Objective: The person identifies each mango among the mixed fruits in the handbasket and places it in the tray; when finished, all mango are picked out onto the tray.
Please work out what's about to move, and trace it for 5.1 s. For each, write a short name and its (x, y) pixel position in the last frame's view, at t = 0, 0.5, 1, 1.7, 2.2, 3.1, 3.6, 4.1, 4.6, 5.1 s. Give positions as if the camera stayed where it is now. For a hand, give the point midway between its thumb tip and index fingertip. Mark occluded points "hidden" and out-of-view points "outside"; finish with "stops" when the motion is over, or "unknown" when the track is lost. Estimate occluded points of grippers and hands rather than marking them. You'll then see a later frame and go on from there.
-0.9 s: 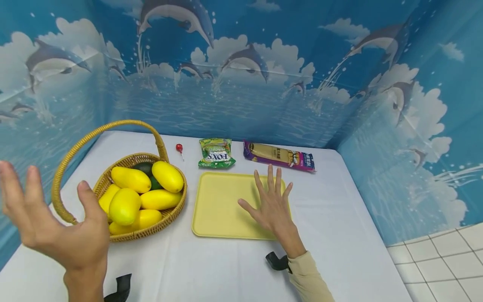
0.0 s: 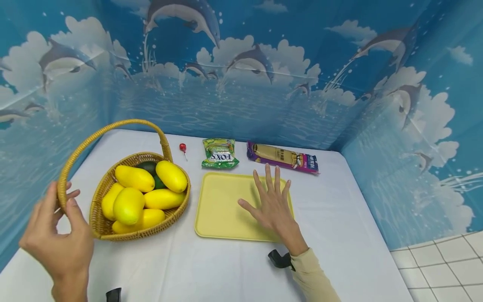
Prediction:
yellow mango: (171, 176) (171, 176) (171, 176) (171, 176) (170, 175) (170, 169) (199, 169) (220, 172) (222, 178) (222, 178)
right hand: (254, 186) (240, 173) (214, 166) (184, 172) (177, 177) (180, 169) (211, 169) (232, 173) (234, 177) (235, 178)

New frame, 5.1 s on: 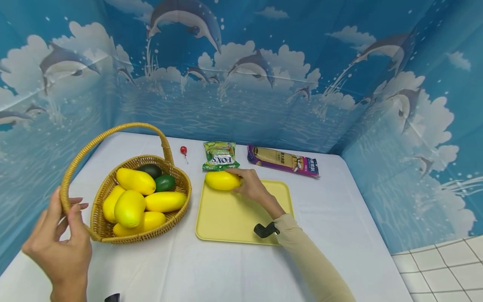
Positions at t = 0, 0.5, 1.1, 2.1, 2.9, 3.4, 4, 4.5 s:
yellow mango: (130, 208) (130, 208) (130, 208) (130, 208) (124, 211) (123, 210) (126, 204) (161, 198)
right hand: (235, 180) (236, 180) (236, 182) (166, 171) (135, 203) (133, 204) (140, 198) (176, 194)

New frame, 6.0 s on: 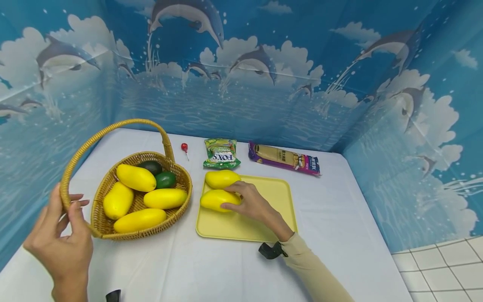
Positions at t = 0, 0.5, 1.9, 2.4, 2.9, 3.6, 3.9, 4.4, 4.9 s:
yellow mango: (220, 200) (220, 201) (220, 203) (220, 206) (225, 212) stops
right hand: (230, 198) (229, 198) (231, 201) (231, 202) (215, 197) (141, 172) (138, 169) (142, 173) (144, 172)

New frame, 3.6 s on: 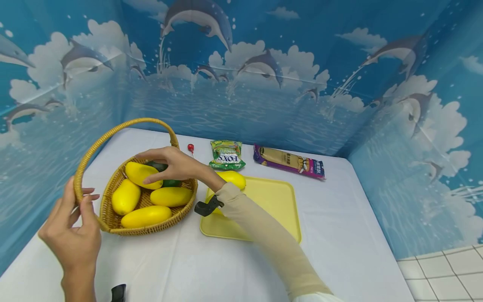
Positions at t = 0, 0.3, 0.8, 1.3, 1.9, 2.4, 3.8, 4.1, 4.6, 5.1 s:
yellow mango: (143, 175) (143, 175) (144, 175) (145, 174) (160, 188) (201, 203) (224, 225) stops
right hand: (149, 169) (146, 167) (150, 171) (151, 170) (167, 183) (207, 201) (230, 228) (229, 228) (228, 227) (214, 217)

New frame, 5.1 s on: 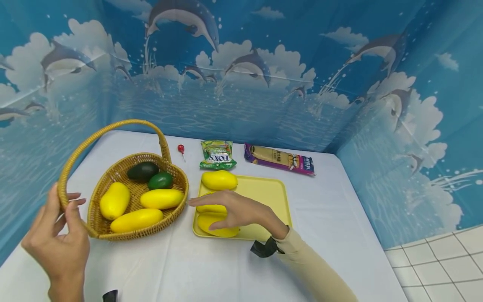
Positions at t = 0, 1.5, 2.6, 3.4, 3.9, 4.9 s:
yellow mango: (115, 200) (115, 200) (114, 204) (118, 193) (154, 192) (241, 178)
right hand: (206, 217) (130, 184) (129, 196) (137, 189) (164, 188) (254, 176)

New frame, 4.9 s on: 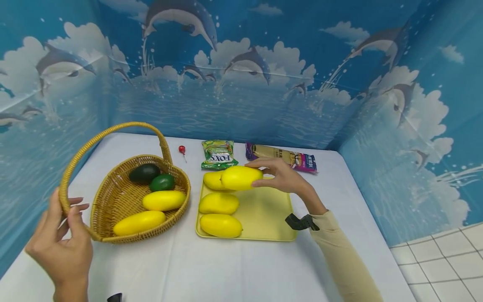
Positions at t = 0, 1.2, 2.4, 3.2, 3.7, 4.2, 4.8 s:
yellow mango: (241, 178) (263, 181) stops
yellow mango: (164, 200) (164, 200) (164, 200) (148, 203) (129, 201) stops
right hand: (255, 176) (276, 179) (259, 160) (162, 216) (143, 195) stops

